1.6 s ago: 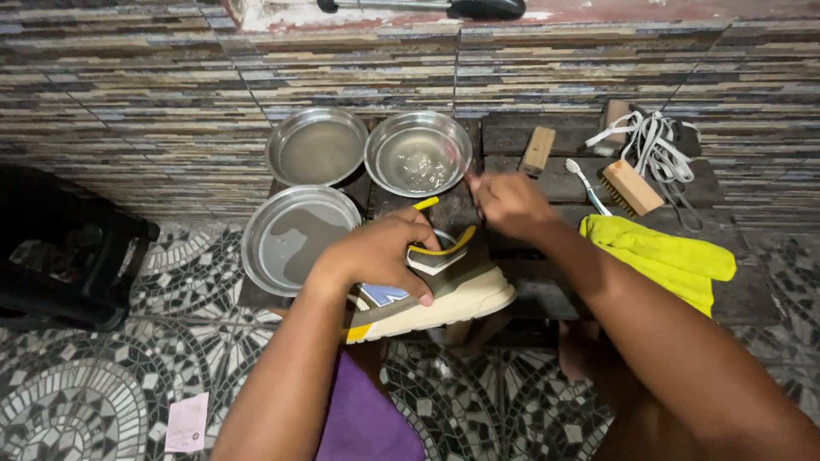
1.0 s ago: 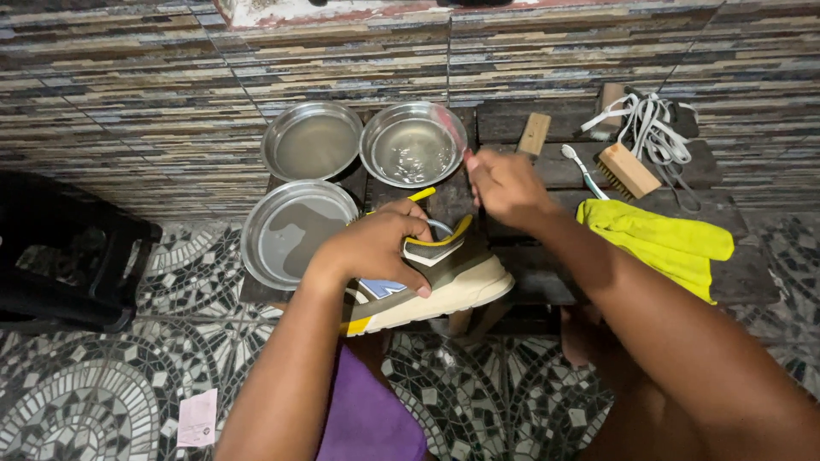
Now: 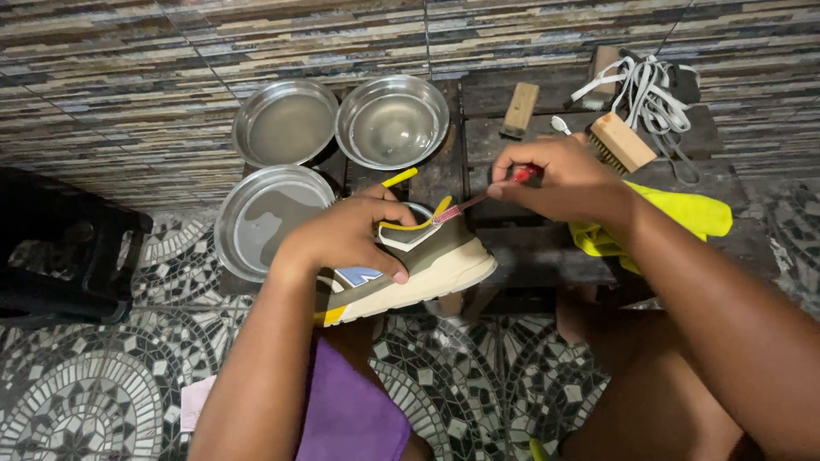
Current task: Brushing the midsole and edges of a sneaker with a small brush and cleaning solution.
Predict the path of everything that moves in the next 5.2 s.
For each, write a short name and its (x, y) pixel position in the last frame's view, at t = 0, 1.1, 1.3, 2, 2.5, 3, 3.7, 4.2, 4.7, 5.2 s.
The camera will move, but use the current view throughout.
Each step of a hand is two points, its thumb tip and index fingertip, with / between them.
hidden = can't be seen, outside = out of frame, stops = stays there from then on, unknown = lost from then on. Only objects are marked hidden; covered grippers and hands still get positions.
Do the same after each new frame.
red toothbrush: (483, 196) (488, 185) (445, 215) (470, 201) (439, 218) (448, 213) (457, 208) (444, 217) (442, 212) (463, 203)
right hand: (494, 193)/(499, 186) (498, 185)/(502, 175) (448, 209)/(454, 196) (482, 197)/(488, 185) (440, 217)/(450, 201) (450, 211)/(461, 197) (470, 199)/(472, 193) (447, 213)/(456, 201) (446, 205)/(455, 196) (473, 196)/(474, 189)

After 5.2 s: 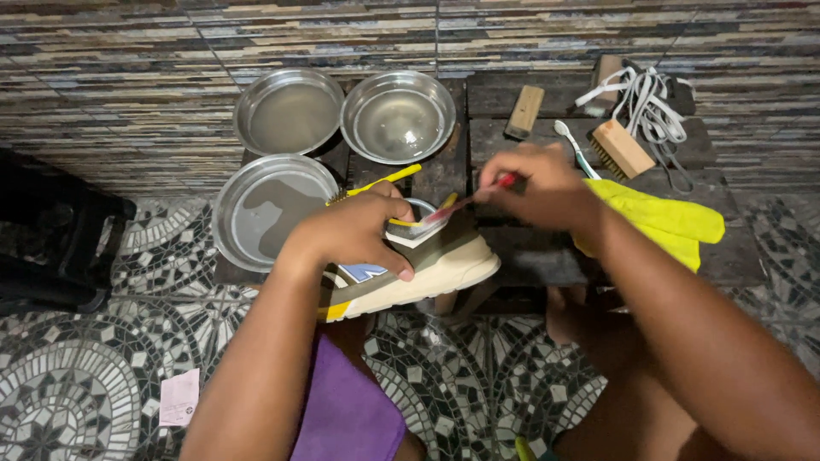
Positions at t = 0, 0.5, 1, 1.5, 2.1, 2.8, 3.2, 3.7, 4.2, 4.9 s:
red toothbrush: (469, 200) (495, 182) (479, 198) (495, 184) (476, 195) (449, 215) (456, 214) (442, 220) (471, 203) (453, 204)
right hand: (480, 193)/(481, 186) (502, 181)/(505, 177) (487, 193)/(485, 190) (503, 182)/(505, 177) (485, 190)/(490, 179) (458, 210)/(467, 195) (464, 208)/(478, 194) (448, 212)/(460, 200) (475, 198)/(482, 190) (462, 200)/(466, 197)

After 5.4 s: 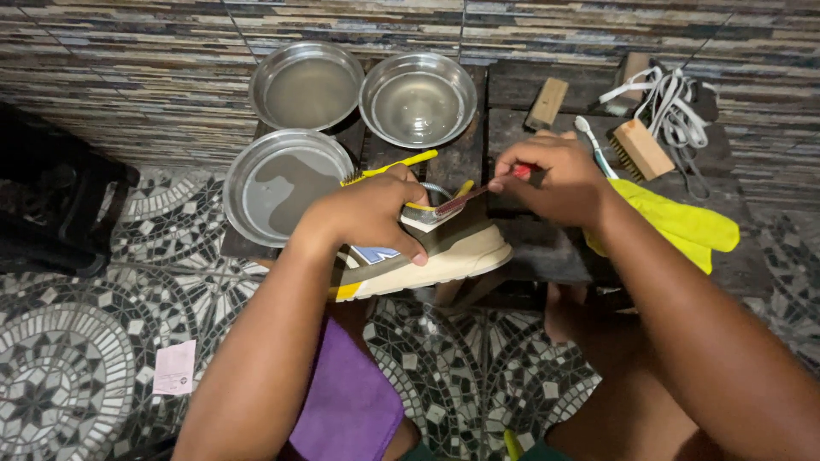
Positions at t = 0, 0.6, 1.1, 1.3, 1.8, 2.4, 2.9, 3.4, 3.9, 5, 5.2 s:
red toothbrush: (483, 190) (452, 208) (482, 197) (462, 208) (486, 194) (497, 189) (475, 196) (495, 186) (505, 182) (514, 175) (492, 190)
right hand: (494, 181)/(499, 174) (454, 206)/(467, 197) (489, 192)/(500, 182) (469, 202)/(481, 194) (495, 190)/(501, 185) (509, 182)/(512, 178) (484, 190)/(488, 185) (500, 186)/(503, 179) (518, 179)/(524, 171) (526, 175)/(527, 172) (503, 187)/(498, 185)

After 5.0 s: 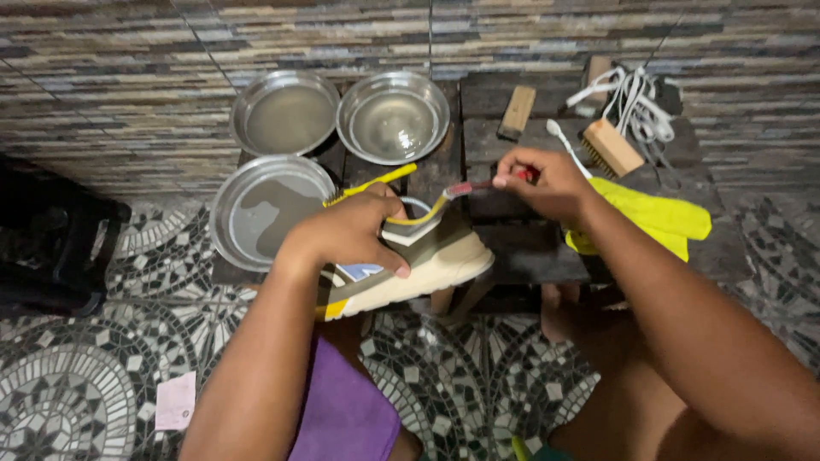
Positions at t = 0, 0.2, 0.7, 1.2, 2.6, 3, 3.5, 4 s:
red toothbrush: (489, 183) (469, 199) (462, 199) (453, 207) (442, 217) (448, 216) (474, 196) (485, 182)
right hand: (500, 182)/(502, 179) (480, 195)/(474, 194) (468, 193)/(473, 189) (464, 200)/(472, 191) (448, 214)/(460, 207) (455, 208)/(464, 204) (476, 193)/(485, 186) (491, 182)/(500, 175)

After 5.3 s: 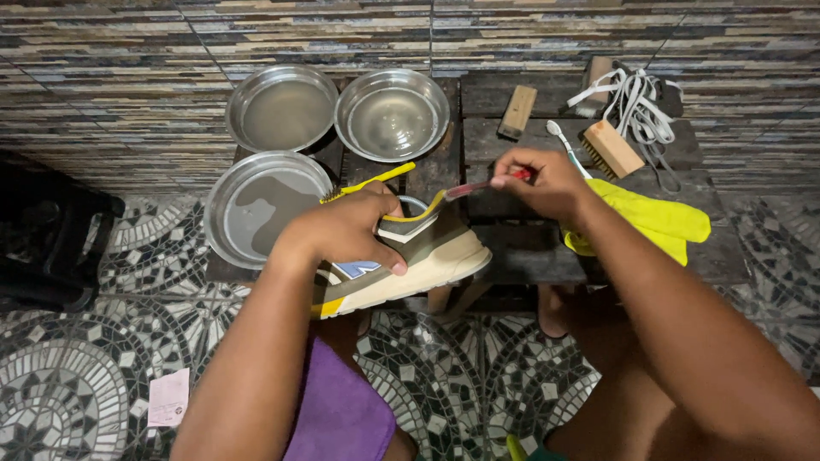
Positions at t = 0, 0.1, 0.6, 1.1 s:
red toothbrush: (487, 184) (470, 197) (472, 191) (444, 212)
right hand: (494, 182)/(497, 179) (470, 194)/(473, 188) (479, 189)/(478, 188) (450, 205)/(456, 200)

